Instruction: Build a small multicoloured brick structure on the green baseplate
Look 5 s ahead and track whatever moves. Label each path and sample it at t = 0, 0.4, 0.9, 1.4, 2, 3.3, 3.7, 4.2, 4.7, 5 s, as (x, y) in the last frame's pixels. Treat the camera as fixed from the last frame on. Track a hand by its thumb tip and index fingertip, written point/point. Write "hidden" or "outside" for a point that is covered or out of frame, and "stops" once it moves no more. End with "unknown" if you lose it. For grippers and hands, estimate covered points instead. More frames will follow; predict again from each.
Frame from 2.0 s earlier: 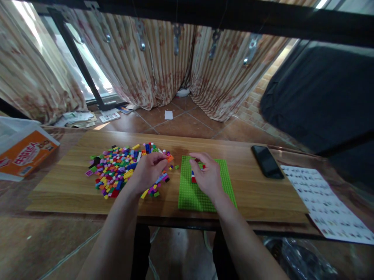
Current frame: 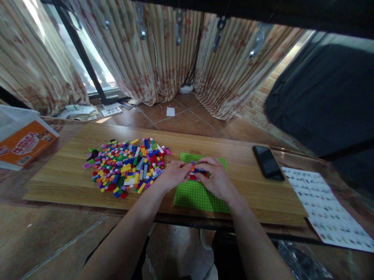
orange brick: (192, 168) (195, 168) (196, 168) (176, 171) (162, 178) hidden hidden hidden hidden hidden
left hand: (193, 166)/(192, 177) (194, 169)/(192, 178) (195, 166)/(193, 176) (137, 154)/(139, 156) (120, 165)/(125, 165) (200, 169)/(200, 165) (200, 166)/(199, 166) (186, 163)/(189, 163) (190, 166)/(191, 165) (190, 166)/(191, 164)
right hand: (196, 173)/(192, 170) (196, 174)/(193, 167) (193, 171)/(191, 166) (176, 176)/(175, 170) (163, 184)/(162, 177) (203, 168)/(201, 160) (197, 174)/(193, 167) (196, 170)/(193, 166) (199, 170)/(195, 165) (201, 170)/(199, 164)

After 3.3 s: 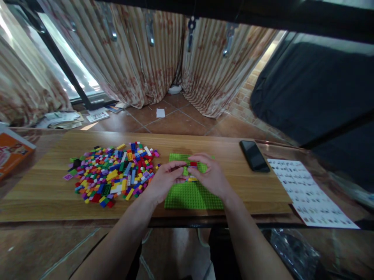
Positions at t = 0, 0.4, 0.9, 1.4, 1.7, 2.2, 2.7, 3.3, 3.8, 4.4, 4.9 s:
lime green brick: (186, 171) (186, 170) (184, 167) (184, 168) (185, 167) (185, 168) (184, 167) (170, 174) (152, 191) stops
left hand: (187, 169)/(188, 165) (187, 166)/(187, 166) (175, 164)/(178, 164) (179, 167)/(181, 166) (179, 167)/(180, 164) (179, 167)/(180, 165) (176, 167)/(180, 165) (137, 153)/(140, 150) (125, 150)/(129, 146) (131, 150)/(133, 149) (135, 149)/(137, 142)
right hand: (190, 168)/(188, 160) (185, 174)/(180, 168) (185, 170)/(182, 166) (188, 170)/(184, 166) (190, 170)/(187, 164) (187, 166)/(188, 160) (187, 170)/(185, 165) (172, 177)/(171, 175) (155, 192)/(150, 190) (158, 189)/(155, 190) (160, 187)/(157, 189)

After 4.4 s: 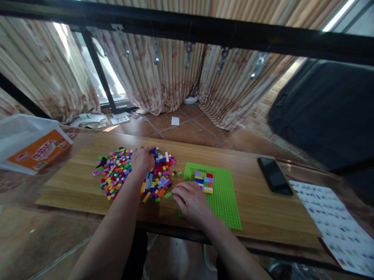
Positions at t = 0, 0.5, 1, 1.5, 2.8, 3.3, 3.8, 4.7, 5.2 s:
blue brick: hidden (156, 149) (156, 154) (188, 177) (200, 179) stops
left hand: (151, 154)/(152, 153) (154, 153)/(157, 146) (153, 155)/(158, 151) (188, 173)/(190, 177) (196, 177)/(195, 182) (196, 177)/(195, 182) (196, 177)/(195, 182) (198, 177)/(197, 181) (179, 156)/(180, 161)
right hand: (173, 195)/(171, 196) (175, 194)/(173, 196) (177, 194)/(175, 196) (194, 180)/(189, 172) (209, 174)/(208, 171) (205, 175)/(206, 170) (204, 175)/(204, 173) (209, 176)/(209, 173) (210, 171)/(206, 171)

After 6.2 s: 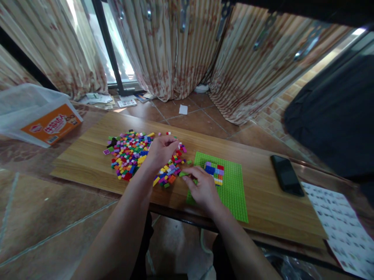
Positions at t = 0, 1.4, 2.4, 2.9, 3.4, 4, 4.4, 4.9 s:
lime green brick: (183, 174) (207, 171) stops
left hand: (180, 144)/(180, 148) (207, 172)/(207, 172) (208, 172)/(208, 173) (208, 171)/(207, 173) (208, 171)/(207, 172) (204, 163)/(205, 166) (187, 142)/(187, 146) (176, 137)/(175, 140)
right hand: (185, 177)/(181, 174) (224, 166)/(219, 165) (214, 173)/(211, 170) (213, 173)/(210, 171) (213, 170)/(216, 163) (225, 162)/(223, 160) (217, 165)/(212, 164) (180, 178)/(175, 172)

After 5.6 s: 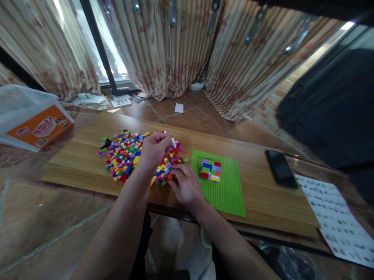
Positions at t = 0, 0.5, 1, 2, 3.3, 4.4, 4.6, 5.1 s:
orange brick: (170, 177) (191, 168) (216, 170) (213, 171) hidden (213, 172) stops
left hand: (174, 138)/(172, 140) (184, 143)/(183, 146) (202, 163)/(204, 167) (204, 168)/(204, 168) (209, 168)/(204, 162) (165, 148)/(169, 143) (166, 148)/(170, 147) (169, 148)/(175, 147)
right hand: (170, 181)/(169, 175) (191, 172)/(189, 168) (213, 172)/(213, 172) (213, 174)/(212, 173) (214, 169)/(216, 165) (220, 161)/(218, 161) stops

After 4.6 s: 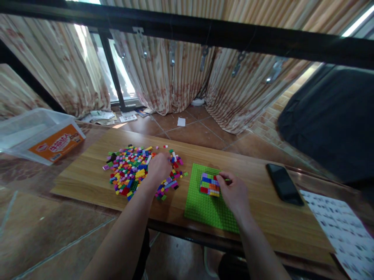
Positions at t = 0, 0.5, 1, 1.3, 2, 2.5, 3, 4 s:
pale lavender brick: hidden (172, 161) (175, 162) (180, 164) hidden hidden hidden hidden
small light purple brick: hidden hidden hidden hidden hidden (168, 181) (182, 180) (171, 191)
left hand: (167, 162)/(171, 161) (170, 162)/(176, 161) (178, 167)/(180, 163) (183, 167)/(184, 165) (170, 163)/(165, 170) (164, 165)/(168, 166) (167, 167)/(172, 168) (158, 166)/(164, 164)
right hand: (219, 175)/(217, 176) (218, 176)/(216, 176) (221, 175)/(219, 175) (229, 173)/(226, 172) (190, 187)/(185, 185) (167, 182)/(167, 181) (182, 183)/(178, 178) (172, 193)/(169, 193)

